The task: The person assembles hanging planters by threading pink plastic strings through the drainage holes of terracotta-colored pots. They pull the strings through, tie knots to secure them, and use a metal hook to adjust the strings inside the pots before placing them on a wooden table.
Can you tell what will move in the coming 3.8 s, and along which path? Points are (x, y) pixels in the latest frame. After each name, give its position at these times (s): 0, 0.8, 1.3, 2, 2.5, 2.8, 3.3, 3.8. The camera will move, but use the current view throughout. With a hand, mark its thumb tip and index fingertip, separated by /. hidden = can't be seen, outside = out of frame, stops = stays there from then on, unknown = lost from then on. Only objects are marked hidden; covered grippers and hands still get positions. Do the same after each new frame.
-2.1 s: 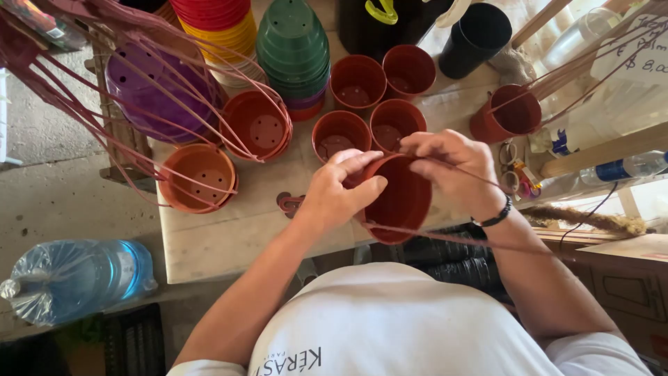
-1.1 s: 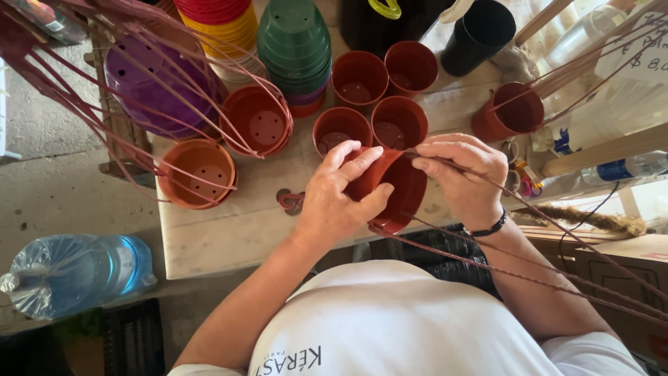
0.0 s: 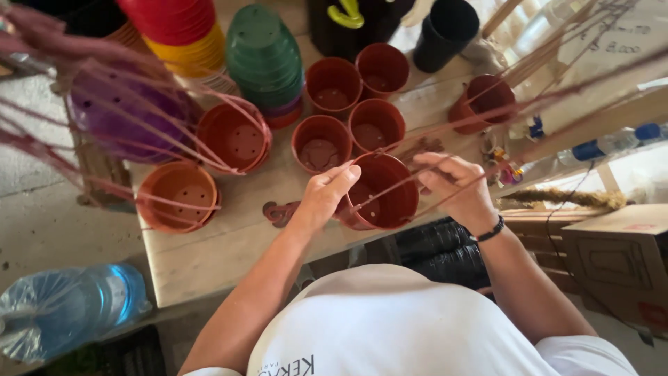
terracotta-colored plastic pot: (379, 192) (516, 160) (574, 142) (529, 111) (526, 101) (526, 105) (522, 99) (540, 100)
pink plastic three-string hanger: (532, 120) outside outside outside outside outside outside outside
terracotta-colored pot with pink hanger: (483, 103) (483, 103) (491, 106) (466, 119) (460, 114) (466, 113) (474, 101) (467, 111)
left hand: (361, 169)/(358, 162) (490, 131)/(481, 119) (480, 106)/(484, 97) (464, 105)/(465, 91) (456, 102)/(462, 88) (460, 99)/(468, 84) (491, 112)/(472, 65) (457, 109)/(452, 82)
right hand: (419, 175)/(416, 160) (565, 163)/(565, 151) (627, 145)/(626, 132) (572, 110)/(572, 96) (569, 99)/(567, 84) (567, 99)/(566, 82) (561, 99)/(559, 85) (583, 97)/(583, 86)

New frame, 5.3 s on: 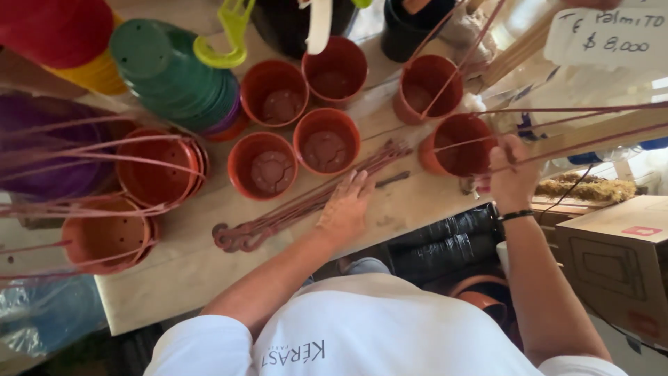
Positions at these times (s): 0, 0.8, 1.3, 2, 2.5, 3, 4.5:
terracotta-colored plastic pot: (459, 145) (447, 153) stops
pink plastic three-string hanger: (579, 123) (519, 158) stops
terracotta-colored plastic pot: (262, 166) (262, 166) (262, 166) (262, 166) (262, 166) (262, 166) (245, 241)
pink plastic three-string hanger: hidden hidden (309, 214) (281, 238) (296, 254) (405, 171) (450, 273)
bundle of pink plastic hangers: (311, 201) (311, 206) (275, 238) outside stops
left hand: (362, 212)/(371, 183) (306, 213)/(313, 204) (291, 221)/(285, 224) (245, 250)/(246, 255) (271, 260)/(271, 266) (194, 220)/(191, 209) (234, 284)/(206, 227)
right hand: (493, 149)/(495, 139) (469, 201)/(465, 195) (336, 212)/(331, 198) (361, 233)/(360, 222) (361, 270)/(362, 259) (374, 260)/(373, 261) (378, 247)/(365, 227)

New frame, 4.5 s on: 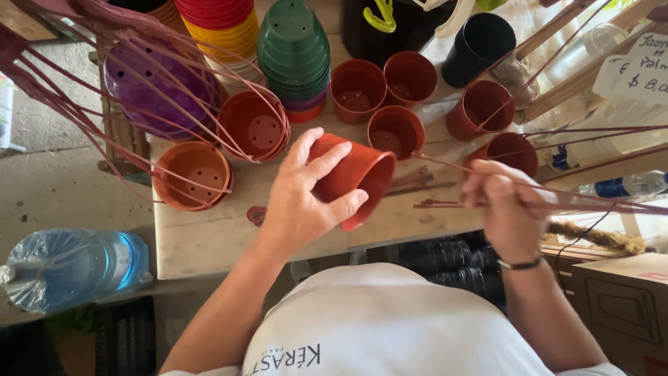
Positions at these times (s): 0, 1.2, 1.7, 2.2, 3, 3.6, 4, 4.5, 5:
terracotta-colored plastic pot: (353, 180) (383, 195) (374, 191) (368, 187) (370, 186) (359, 174) (361, 177) (340, 176) (349, 184)
pink plastic three-string hanger: (558, 198) (560, 210) (560, 229) (558, 224) (547, 245) (503, 185) (486, 175) (448, 112) (401, 103)
left hand: (360, 199)/(346, 149) (378, 238)/(387, 203) (387, 228)/(386, 193) (360, 190)/(360, 151) (379, 201)/(376, 163) (348, 178)/(342, 142) (333, 172)/(329, 154) (322, 173)/(314, 159) (373, 175)/(364, 161)
right hand: (493, 179)/(478, 167) (504, 197)/(491, 186) (465, 211)/(460, 191) (499, 197)/(497, 187) (450, 195)/(451, 192) (458, 183)/(452, 174) (405, 182)/(405, 167) (373, 179)/(369, 174) (369, 178)/(364, 184)

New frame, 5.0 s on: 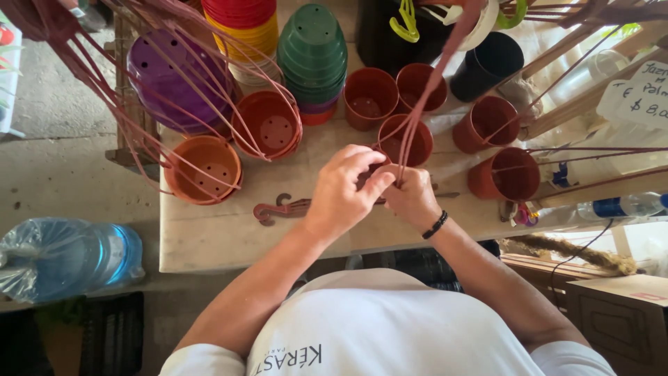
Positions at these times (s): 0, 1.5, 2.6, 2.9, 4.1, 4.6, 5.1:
terracotta-colored plastic pot: (373, 178) (385, 172) (385, 172) (359, 184) (359, 189) (391, 178) (396, 169)
pink plastic three-string hanger: (420, 107) (409, 121) (441, 136) (391, 90) (486, 95) (420, 73) (518, 141)
left hand: (392, 172)/(385, 158) (384, 166)/(394, 159) (344, 167)/(345, 149) (336, 169)/(342, 162) (341, 175)/(346, 144) (339, 168)/(351, 136) (356, 180)/(365, 141)
right hand: (383, 178)/(377, 183) (391, 169)/(395, 174) (379, 179)/(374, 171) (382, 172)/(384, 170) (404, 164)/(412, 167) (418, 176)/(423, 171) (396, 169)/(401, 157)

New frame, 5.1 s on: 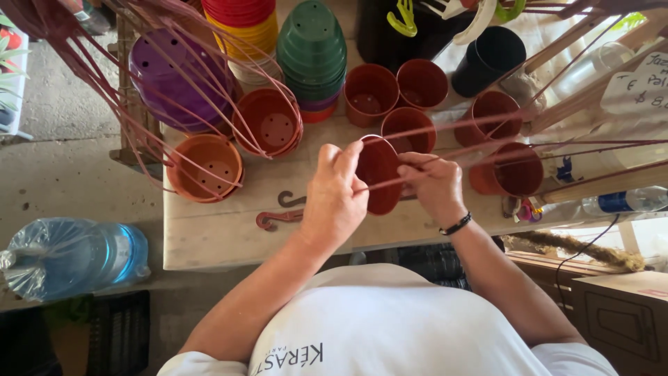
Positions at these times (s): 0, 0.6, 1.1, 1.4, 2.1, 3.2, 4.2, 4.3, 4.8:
terracotta-colored plastic pot: (375, 175) (388, 182) (399, 172) (409, 167) (420, 165) (421, 184) (390, 213) (392, 215) (373, 223)
pink plastic three-string hanger: (517, 141) (494, 215) (524, 242) (539, 265) (534, 269) (520, 164) (432, 90) (438, 102) (491, 180)
left hand: (354, 182)/(361, 143) (394, 205)/(365, 128) (390, 202)/(385, 151) (401, 200)/(392, 155) (404, 201)/(397, 155) (372, 179)/(367, 148) (374, 192)/(372, 161) (370, 198)/(369, 163) (365, 195)/(366, 163)
right hand: (394, 170)/(400, 158) (407, 162)/(413, 156) (451, 160)/(444, 149) (468, 165)/(471, 164) (473, 191)/(467, 194) (429, 171)/(426, 154) (392, 182)/(394, 164) (390, 180)/(395, 165) (381, 182)/(387, 175)

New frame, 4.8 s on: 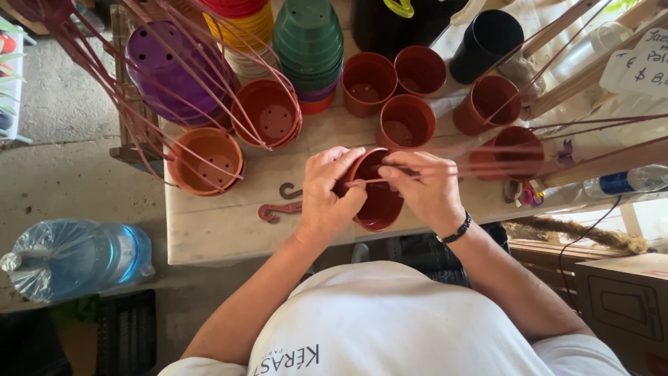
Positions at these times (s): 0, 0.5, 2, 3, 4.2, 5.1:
terracotta-colored plastic pot: (374, 190) (362, 166) (366, 146) (364, 142) (347, 185) (344, 180)
pink plastic three-string hanger: (491, 162) (478, 68) (492, 68) (488, 65) (508, 129) (471, 96)
left hand: (365, 183)/(366, 150) (344, 161)/(337, 128) (343, 140)/(336, 109) (342, 137)/(336, 111) (335, 168)/(346, 153) (324, 169)/(323, 150)
right hand: (380, 168)/(386, 161) (414, 172)/(412, 180) (409, 158)/(423, 168) (405, 164)/(414, 165) (459, 134)/(440, 127) (375, 176)/(374, 161)

